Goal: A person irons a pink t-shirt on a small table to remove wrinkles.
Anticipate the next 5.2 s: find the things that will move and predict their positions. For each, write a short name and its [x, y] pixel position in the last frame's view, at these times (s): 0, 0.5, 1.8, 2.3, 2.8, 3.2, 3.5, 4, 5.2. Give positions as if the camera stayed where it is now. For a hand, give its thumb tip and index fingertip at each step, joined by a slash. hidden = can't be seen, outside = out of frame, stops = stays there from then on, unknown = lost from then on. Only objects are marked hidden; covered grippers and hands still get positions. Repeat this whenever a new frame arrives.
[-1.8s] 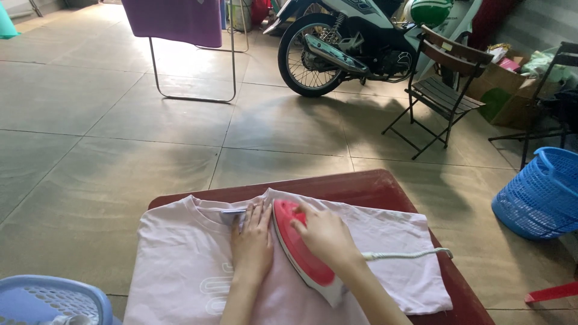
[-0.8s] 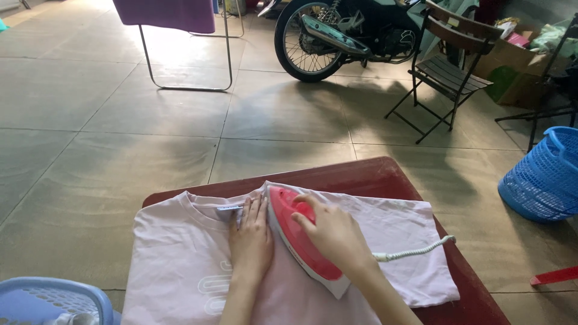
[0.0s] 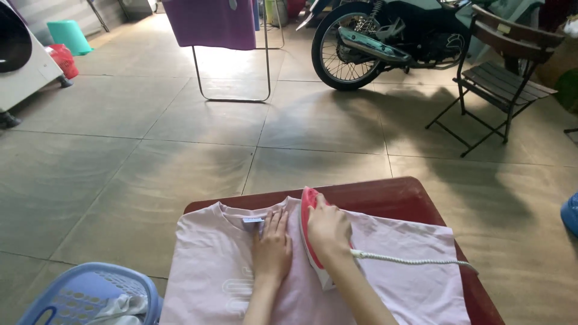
pink and white clothes iron: [319, 236] [312, 208] [318, 243] [319, 241] [320, 241] [321, 239] [321, 236] [365, 256] [410, 268]
right hand: [312, 205]/[319, 198] [306, 183]/[312, 178] [308, 216]/[313, 209] [307, 214]/[312, 208] [307, 213]/[312, 210] [306, 213]/[311, 209] [303, 215]/[308, 210] [347, 226]/[345, 224] [396, 237]/[391, 234]

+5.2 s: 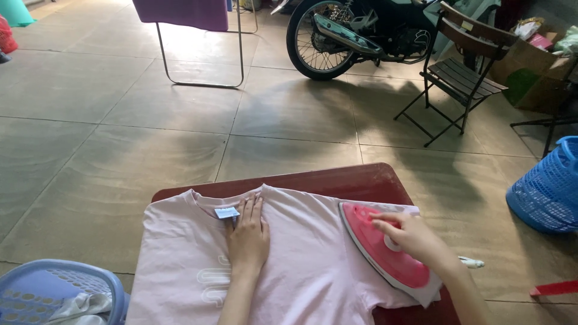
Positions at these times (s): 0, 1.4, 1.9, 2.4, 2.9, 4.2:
pink and white clothes iron: [387, 250] [385, 245] [382, 247] [382, 240] [383, 243] [379, 241]
right hand: [374, 221]/[368, 218] [376, 216]/[368, 212] [371, 218]/[364, 216] [378, 210]/[373, 208] [377, 211]/[371, 208] [366, 216]/[362, 207]

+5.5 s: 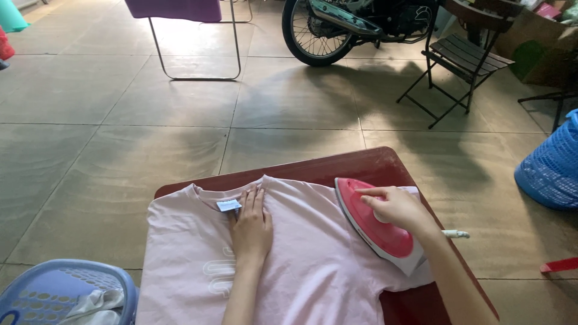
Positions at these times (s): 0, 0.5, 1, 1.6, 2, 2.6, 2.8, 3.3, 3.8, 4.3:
pink and white clothes iron: [377, 224] [378, 222] [378, 214] [503, 233] [453, 264] [435, 252] [428, 237] [423, 217] [429, 252] [433, 260]
left hand: [263, 213]/[263, 190] [264, 213]/[263, 190] [265, 213]/[263, 190] [298, 230]/[304, 207] [394, 286]/[398, 256] [391, 288]/[396, 256] [391, 288]/[396, 257] [390, 288]/[393, 256] stops
right hand: [362, 199]/[357, 194] [369, 197]/[370, 182] [371, 187]/[380, 177] [504, 202]/[513, 188] [450, 232]/[457, 216] [429, 218]/[439, 211] [424, 203]/[433, 201] [421, 186]/[428, 184] [420, 220]/[432, 206] [428, 227]/[441, 216]

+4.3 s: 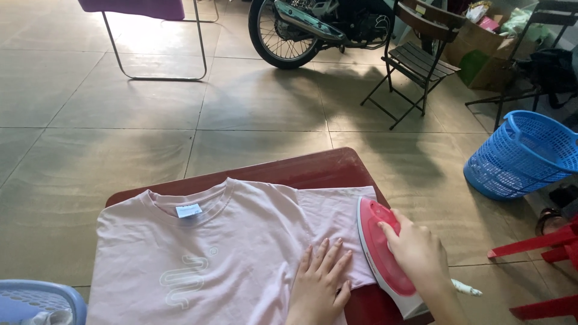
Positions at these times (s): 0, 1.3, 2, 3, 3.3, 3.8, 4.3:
pink and white clothes iron: [388, 255] [374, 201] [387, 250] [383, 212] [383, 207] [389, 260] [375, 236]
left hand: [350, 284]/[351, 252] [349, 285]/[349, 253] [349, 285]/[349, 253] [348, 284]/[349, 253] [349, 285]/[349, 253] [347, 288]/[353, 260] [348, 288]/[334, 248]
right hand: [383, 223]/[395, 212] [367, 175]/[376, 168] [377, 219]/[388, 206] [379, 184]/[387, 176] [383, 185]/[395, 171] [376, 231]/[383, 211] [367, 207]/[379, 196]

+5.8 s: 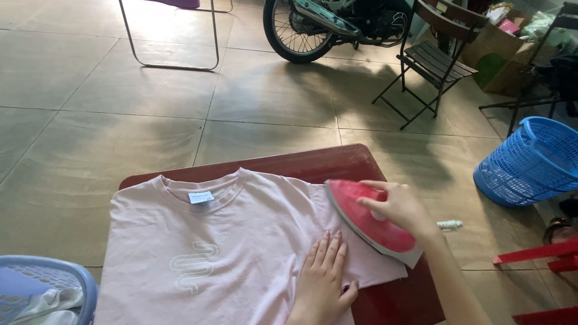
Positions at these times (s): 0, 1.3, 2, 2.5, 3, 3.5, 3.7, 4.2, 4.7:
pink and white clothes iron: [375, 222] [364, 216] [362, 219] [362, 212] [358, 213] [357, 215] [364, 202] [407, 274] [400, 249]
right hand: [357, 200]/[360, 185] [350, 191]/[359, 180] [347, 200]/[349, 184] [350, 187]/[357, 176] [342, 191]/[351, 178] [344, 187]/[353, 176] [363, 184]/[373, 168] [390, 237]/[400, 223] [397, 216]/[407, 216]

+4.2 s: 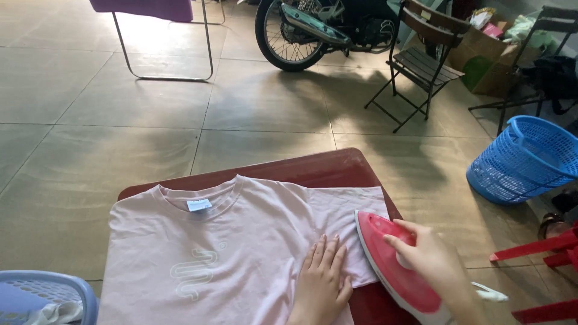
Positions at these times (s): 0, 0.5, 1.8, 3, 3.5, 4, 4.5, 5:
pink and white clothes iron: [402, 269] [395, 245] [393, 245] [376, 234] [369, 225] [367, 224] [363, 224] [361, 223]
left hand: [348, 278]/[346, 245] [348, 279]/[345, 245] [347, 279]/[345, 245] [348, 281]/[343, 247] [349, 274]/[333, 233] [336, 264]/[315, 229] stops
right hand: [384, 234]/[393, 221] [390, 213]/[400, 214] [383, 214]/[394, 205] [359, 214]/[362, 200] [354, 204]/[362, 191] [353, 201]/[359, 188] [348, 202]/[354, 188] [347, 198]/[354, 187]

